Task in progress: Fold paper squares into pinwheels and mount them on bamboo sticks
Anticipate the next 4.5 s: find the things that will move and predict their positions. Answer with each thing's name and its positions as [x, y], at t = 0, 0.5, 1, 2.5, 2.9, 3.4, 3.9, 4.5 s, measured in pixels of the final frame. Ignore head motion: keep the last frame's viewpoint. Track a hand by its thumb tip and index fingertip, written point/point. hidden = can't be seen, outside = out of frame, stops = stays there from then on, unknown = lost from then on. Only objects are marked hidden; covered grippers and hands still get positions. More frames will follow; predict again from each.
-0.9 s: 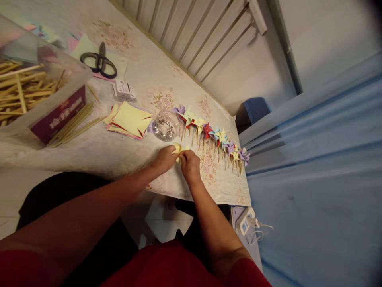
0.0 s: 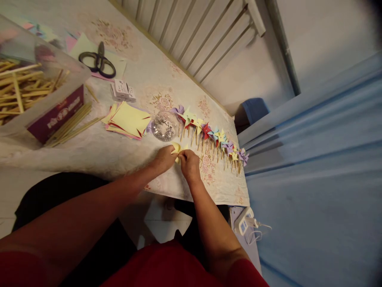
left hand: [175, 154]/[174, 156] [175, 154]/[173, 156] [175, 153]/[173, 155] [175, 152]/[173, 153] [177, 152]/[178, 152] [178, 153]/[181, 150] [178, 155]/[180, 154] [183, 157]/[184, 152]

